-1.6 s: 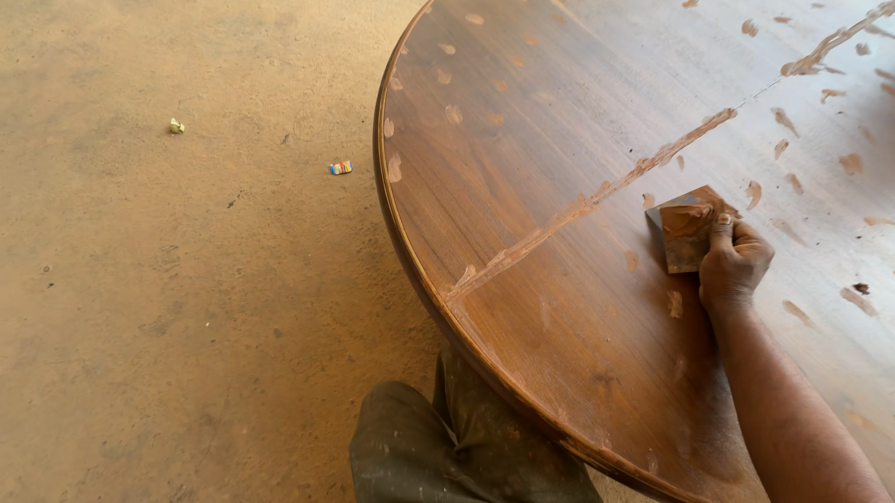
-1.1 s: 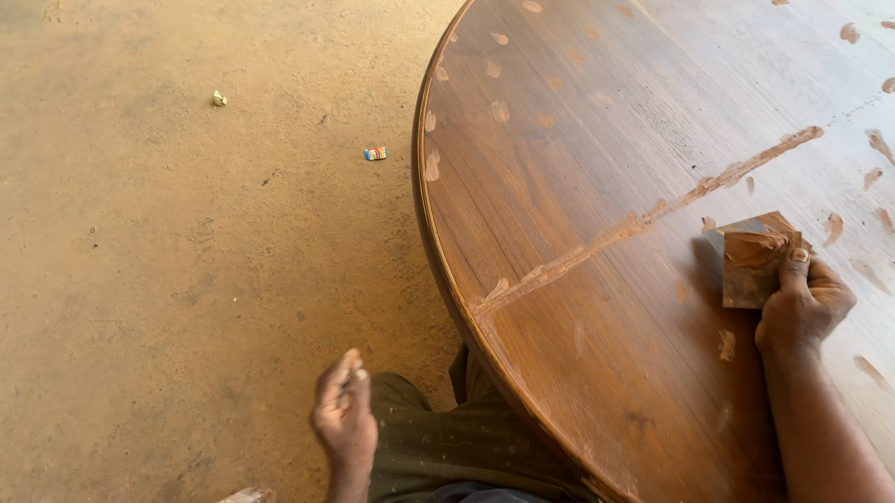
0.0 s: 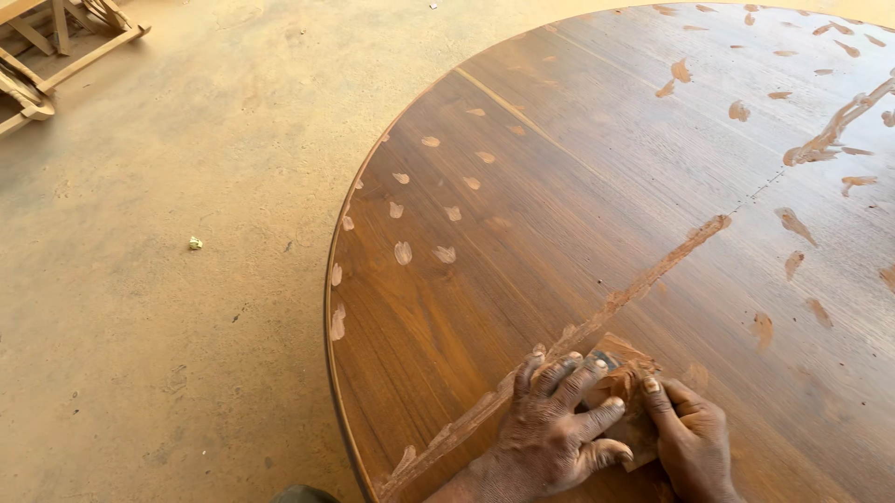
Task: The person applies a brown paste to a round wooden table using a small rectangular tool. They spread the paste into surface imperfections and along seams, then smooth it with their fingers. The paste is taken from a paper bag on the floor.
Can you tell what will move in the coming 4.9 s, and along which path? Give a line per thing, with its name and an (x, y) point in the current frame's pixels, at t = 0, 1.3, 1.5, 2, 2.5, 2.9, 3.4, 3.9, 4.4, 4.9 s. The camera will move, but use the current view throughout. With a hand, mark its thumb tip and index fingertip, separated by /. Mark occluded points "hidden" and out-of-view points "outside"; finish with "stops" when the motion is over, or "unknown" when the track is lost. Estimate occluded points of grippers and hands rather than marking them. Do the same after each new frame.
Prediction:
metal putty scrapers with brown paste: (625, 391) (763, 342) (762, 342) (764, 353) (789, 376) (801, 378) (806, 384) (800, 379) (774, 362) (756, 351)
left hand: (629, 458)/(613, 408) (326, 277)/(382, 248) (331, 259)/(388, 234) (336, 232)/(393, 213) (358, 232)/(404, 215) (362, 241)/(401, 230) (366, 230)/(418, 224) (370, 278)/(418, 270) (382, 355)/(425, 341) (365, 366)/(405, 325)
right hand: (651, 385)/(634, 382) (810, 338)/(785, 333) (810, 339)/(789, 334) (811, 353)/(795, 346) (838, 369)/(818, 362) (838, 359)/(811, 343) (844, 359)/(815, 342) (832, 361)/(803, 344) (811, 358)/(784, 340) (798, 346)/(771, 324)

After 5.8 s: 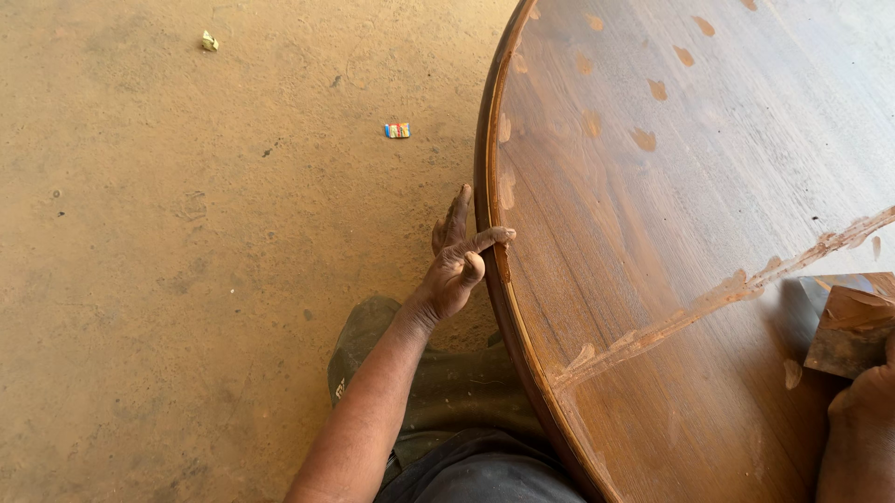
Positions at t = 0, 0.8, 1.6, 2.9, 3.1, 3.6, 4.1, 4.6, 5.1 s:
metal putty scrapers with brown paste: (853, 323) (869, 316) (862, 322) (860, 318) (857, 324) (859, 318) (836, 271) (801, 275) (795, 277)
left hand: (475, 260)/(511, 238) (541, 460)/(570, 415) (504, 440)/(533, 384) (470, 239)/(504, 215) (487, 338)/(512, 303) (502, 422)/(533, 417) (510, 329)/(512, 314) (544, 264)/(559, 259) (545, 270)/(555, 270)
right hand: (890, 323)/(864, 301) outside outside outside/(893, 292) outside/(886, 302) outside/(876, 302) outside/(860, 272) (863, 271)/(834, 267) (856, 273)/(829, 268)

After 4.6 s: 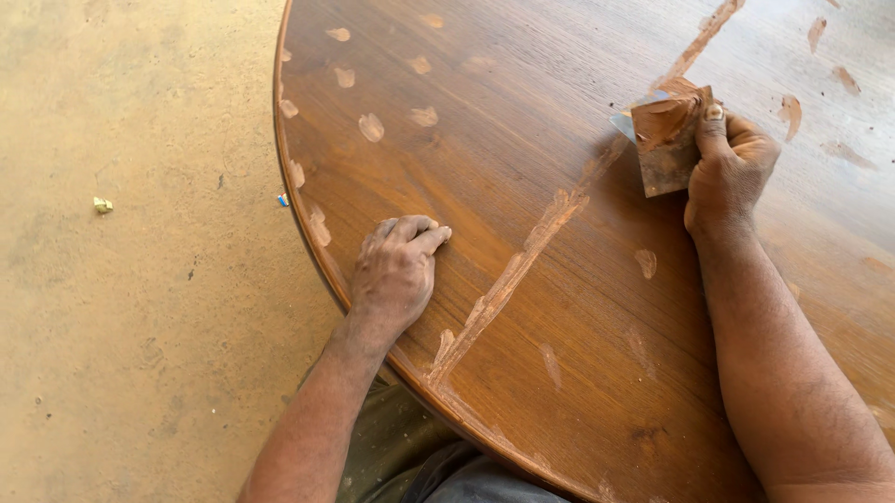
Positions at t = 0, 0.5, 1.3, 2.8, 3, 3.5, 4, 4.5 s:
metal putty scrapers with brown paste: (667, 137) (662, 141) (656, 142) (647, 144) (648, 144) (639, 145) stops
left hand: (431, 248)/(445, 237) (434, 254)/(447, 248) (379, 206)/(397, 199) (431, 214)/(455, 202) (442, 190)/(465, 182) (482, 152)/(506, 147) (482, 152)/(503, 154) (504, 148)/(516, 154)
right hand: (712, 105)/(690, 114) (706, 110)/(686, 118) (701, 112)/(681, 116) (695, 114)/(674, 119) (693, 114)/(671, 120) (686, 115)/(665, 121) (676, 119)/(657, 122) (679, 118)/(658, 125)

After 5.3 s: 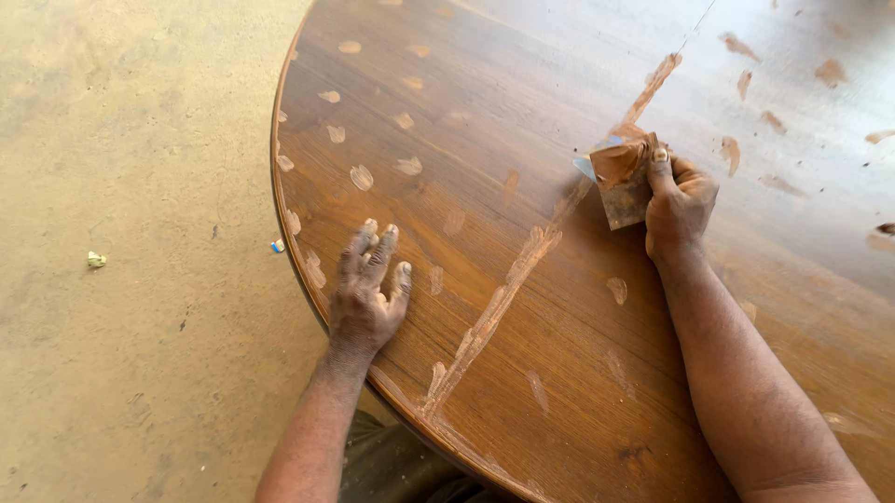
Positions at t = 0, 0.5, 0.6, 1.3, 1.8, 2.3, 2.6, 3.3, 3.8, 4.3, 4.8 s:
metal putty scrapers with brown paste: (620, 177) (644, 165) (647, 166) (630, 181) (622, 183) (594, 186) (587, 186) stops
left hand: (405, 269)/(392, 232) (437, 270)/(415, 226) (440, 271)/(420, 228) (437, 289)/(421, 243) (452, 223)/(440, 183) (429, 145)/(439, 127) (430, 146)/(438, 136) (432, 142)/(442, 134) (432, 147)/(445, 149) (427, 150)/(439, 138) (433, 148)/(445, 144)
right hand: (657, 151)/(641, 155) (683, 142)/(664, 148) (683, 143)/(664, 152) (663, 162)/(643, 177) (659, 163)/(640, 166) (635, 167)/(617, 167) (627, 166)/(610, 166) stops

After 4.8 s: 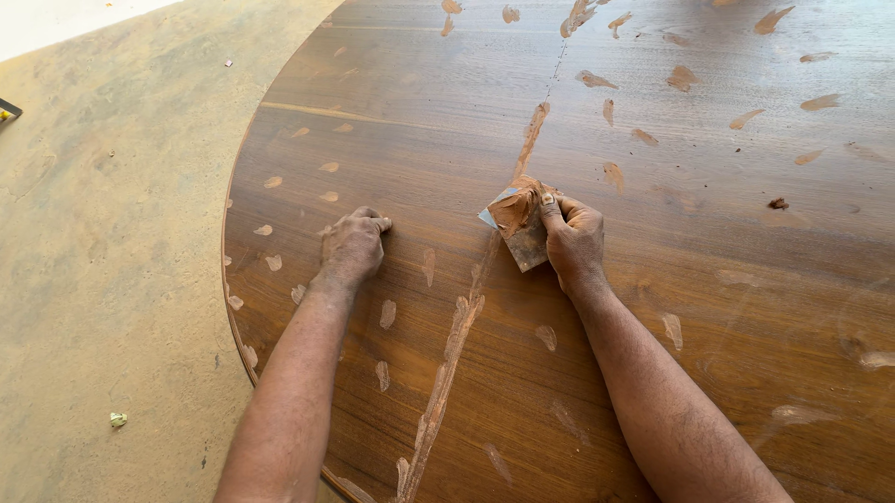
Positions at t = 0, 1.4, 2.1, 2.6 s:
left hand: (375, 231)/(387, 222) (375, 199)/(391, 181) (387, 192)/(407, 180) (424, 178)/(446, 166)

